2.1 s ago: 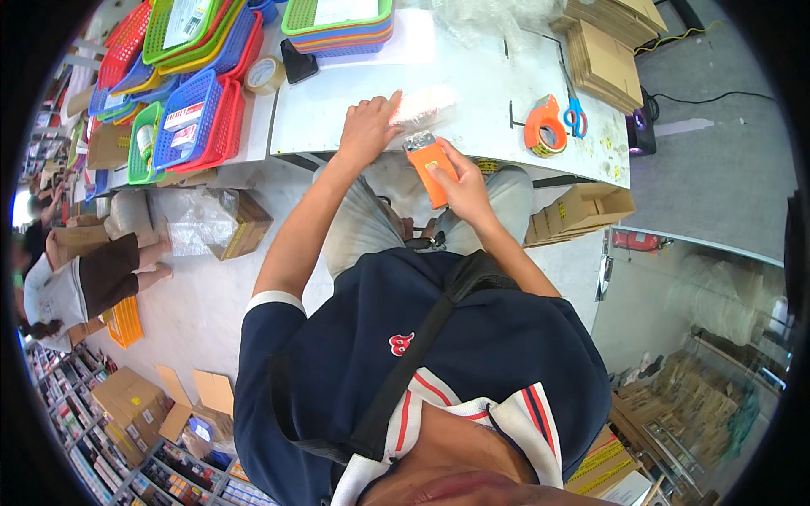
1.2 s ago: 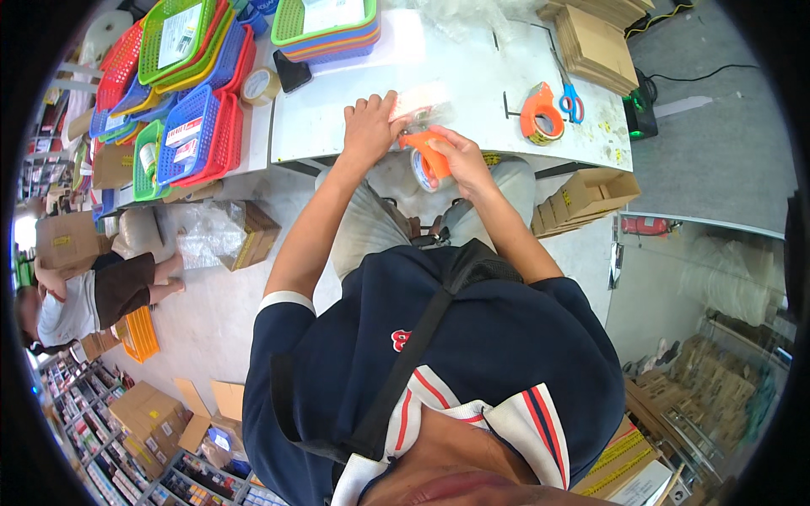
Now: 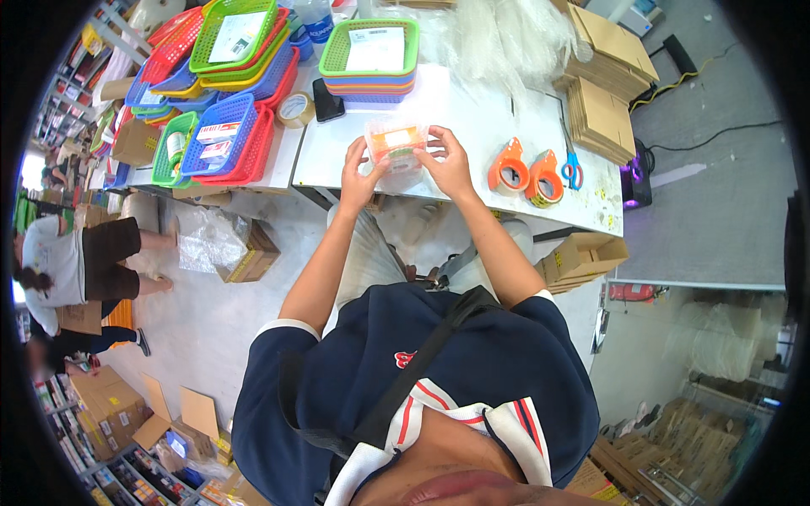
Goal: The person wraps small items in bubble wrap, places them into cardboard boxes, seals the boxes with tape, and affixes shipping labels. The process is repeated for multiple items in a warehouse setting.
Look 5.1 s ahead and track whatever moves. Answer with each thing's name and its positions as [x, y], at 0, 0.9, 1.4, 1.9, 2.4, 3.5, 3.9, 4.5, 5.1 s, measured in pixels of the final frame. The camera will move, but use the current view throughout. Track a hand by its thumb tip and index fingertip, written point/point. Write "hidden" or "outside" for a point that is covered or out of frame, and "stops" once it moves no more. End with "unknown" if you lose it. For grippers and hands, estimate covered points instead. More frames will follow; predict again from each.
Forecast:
orange dispenser with clear tape: [510, 170] [510, 170] [510, 170] [510, 170] [510, 170] [501, 158] [483, 134] [402, 116] [395, 127]
left hand: [387, 163]/[368, 135] [376, 146]/[370, 138] [371, 138]/[362, 118] [375, 137]/[377, 127] [383, 156]/[388, 136] [385, 156]/[389, 141] [386, 162]/[394, 143] [389, 159]/[395, 143] [387, 160]/[391, 149]
right hand: [417, 152]/[429, 129] [404, 139]/[405, 128] [404, 130]/[397, 118] [405, 128]/[398, 121] [406, 149]/[400, 137] [525, 162]/[510, 157] [524, 144]/[492, 120] [414, 86]/[404, 83] [392, 96]/[383, 102]

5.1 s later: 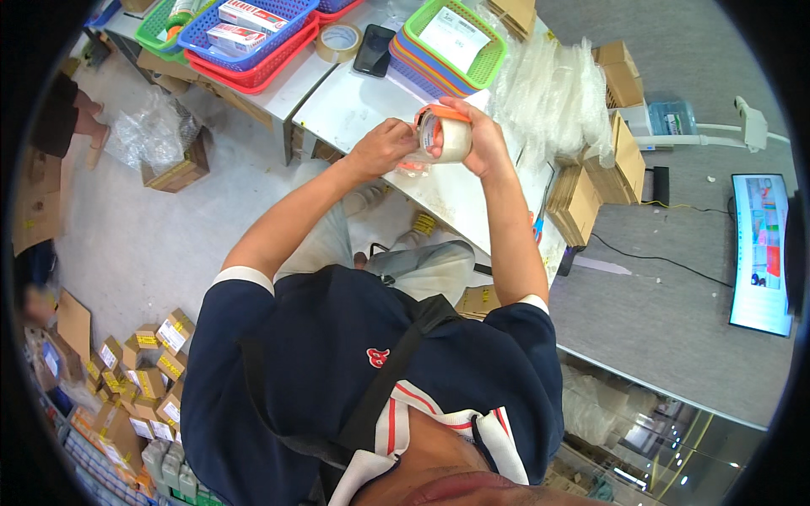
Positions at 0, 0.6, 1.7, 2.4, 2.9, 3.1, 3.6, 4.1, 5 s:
bubble-wrapped orange packet: [415, 157] [409, 154] [422, 143] [412, 146] [413, 149] [410, 147] [409, 130] [411, 162] [484, 139]
orange dispenser with clear tape: [444, 133] [440, 162] [420, 187] [420, 194] [423, 197] [409, 210] [490, 190] stops
left hand: [404, 150]/[416, 143] [405, 149]/[414, 143] [406, 140]/[423, 128] [423, 131]/[424, 122] [427, 133]/[426, 125] [420, 134]/[421, 123] [409, 115]/[401, 100] [389, 149]/[388, 148] [263, 132]/[263, 128]
right hand: [461, 104]/[443, 100] [462, 144]/[445, 126] [430, 193]/[434, 167] [426, 202]/[432, 174] [436, 187]/[429, 173] [425, 189]/[413, 185] [469, 191]/[490, 172] [413, 176]/[411, 172] [363, 183]/[355, 144]

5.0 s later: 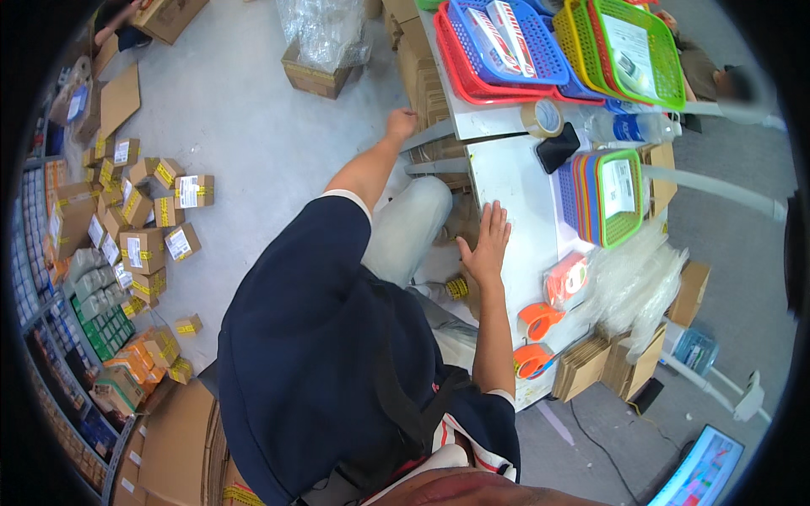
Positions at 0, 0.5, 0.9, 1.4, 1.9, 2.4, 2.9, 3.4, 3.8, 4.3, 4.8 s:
small brown cardboard box: hidden hidden [417, 58] [329, 50] [509, 175] [550, 285] [555, 283] [555, 299] [556, 298] [551, 292] [550, 290]
left hand: [415, 118]/[416, 114] [435, 122]/[430, 118] [425, 81]/[422, 82] [267, 83]/[265, 85] [407, 118]/[420, 108] [575, 222]/[580, 203] [569, 231]/[574, 208] [537, 296]/[563, 267] [529, 293]/[528, 268] [536, 281]/[530, 262] [535, 281]/[530, 265]
right hand: [465, 238]/[488, 205] [469, 238]/[484, 208] [470, 237]/[485, 206] [473, 230]/[487, 199] [535, 270]/[553, 250] [560, 333]/[557, 323] [581, 329]/[566, 333] [600, 317]/[600, 317] [577, 302]/[572, 295] [555, 290]/[564, 289] [538, 292]/[548, 290]

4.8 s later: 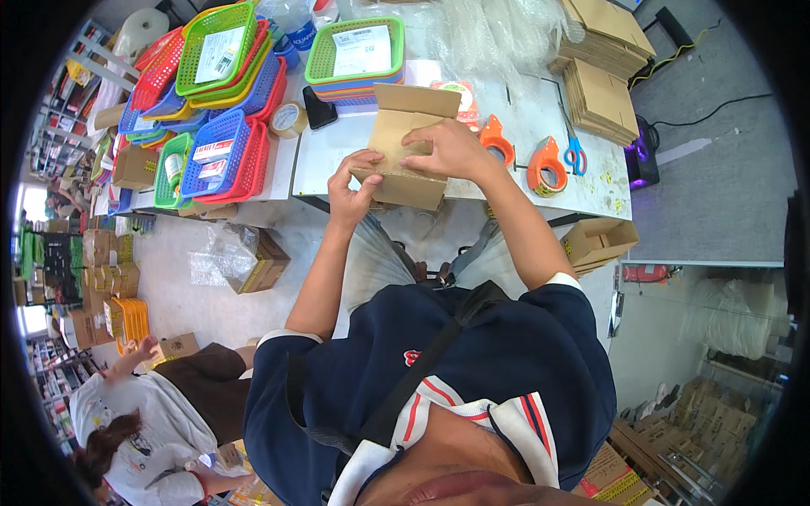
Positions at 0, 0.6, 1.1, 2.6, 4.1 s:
orange dispenser with yellow fragile tape: [547, 170] [547, 170] [547, 170] [507, 135] [448, 148]
small brown cardboard box: [410, 149] [413, 156] [411, 162] [425, 162] [414, 169]
left hand: [382, 171]/[374, 170] [393, 155]/[377, 139] [384, 140]/[380, 132] [406, 130]/[404, 124] [402, 114]/[400, 124]
right hand: [408, 163]/[419, 147] [443, 129]/[438, 115] [437, 155]/[430, 145] [545, 140]/[515, 144] [459, 143]/[445, 114]

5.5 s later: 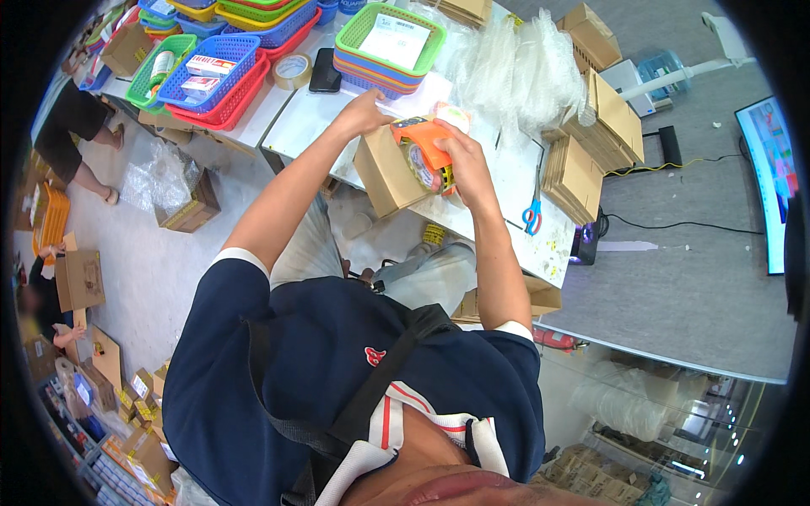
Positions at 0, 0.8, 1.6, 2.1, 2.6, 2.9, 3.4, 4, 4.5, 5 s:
orange dispenser with yellow fragile tape: [425, 152] [444, 178] [440, 224] [435, 243] [443, 250] [432, 241] [479, 255] [506, 225] stops
small brown cardboard box: [392, 168] [395, 172] [401, 162] [404, 162] [406, 163] [406, 163] [402, 163] [394, 162] [402, 131] [368, 137]
left hand: [395, 112]/[386, 111] [410, 124]/[383, 128] [403, 114]/[382, 113] [419, 168]/[433, 145] [419, 200]/[434, 146] [412, 200]/[434, 147] [412, 197]/[429, 146] [397, 121]/[386, 115] [329, 121]/[339, 111] [334, 155]/[334, 129]
right hand: [438, 141]/[432, 125] [459, 169]/[447, 144] [456, 240]/[455, 200] [444, 248]/[446, 220] [447, 262]/[453, 230] [437, 246]/[441, 220] [480, 257]/[494, 239] [475, 207]/[503, 195] [415, 196]/[428, 170] [450, 191]/[464, 184]

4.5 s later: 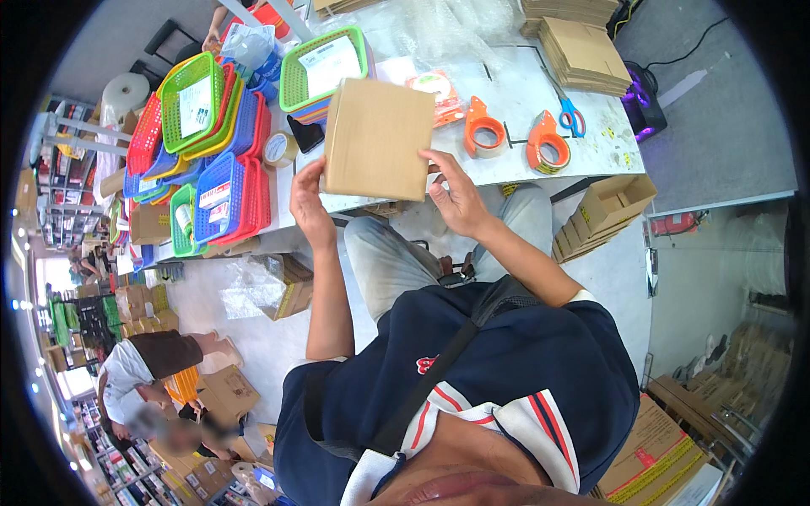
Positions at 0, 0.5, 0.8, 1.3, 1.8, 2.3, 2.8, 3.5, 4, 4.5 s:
bubble-wrapped orange packet: [439, 97] [439, 97] [439, 97] [424, 83] [351, 150] [368, 167] [370, 156] [370, 156] [370, 156] hidden
orange dispenser with clear tape: [482, 130] [483, 125] [504, 119] stops
small brown cardboard box: [378, 139] [365, 161] [365, 161] [366, 160] [374, 160] [373, 157] [375, 155] [370, 153] [367, 156] [382, 155]
left hand: [314, 179]/[321, 163] [347, 195]/[332, 177] [352, 197]/[347, 189] [357, 197]/[336, 172] [361, 192]/[330, 163] [360, 192]/[333, 161] [360, 190]/[343, 166] [368, 184]/[372, 176] [365, 190]/[375, 182] [367, 181]/[376, 174]
right hand: [428, 184]/[428, 152] [478, 148]/[485, 133] [469, 116]/[485, 99] [428, 81]/[451, 72] [388, 168]/[372, 136] [397, 173]/[380, 156] [391, 137]/[386, 131] [382, 129]/[372, 120] [369, 130]/[366, 124] [380, 157]/[379, 139]

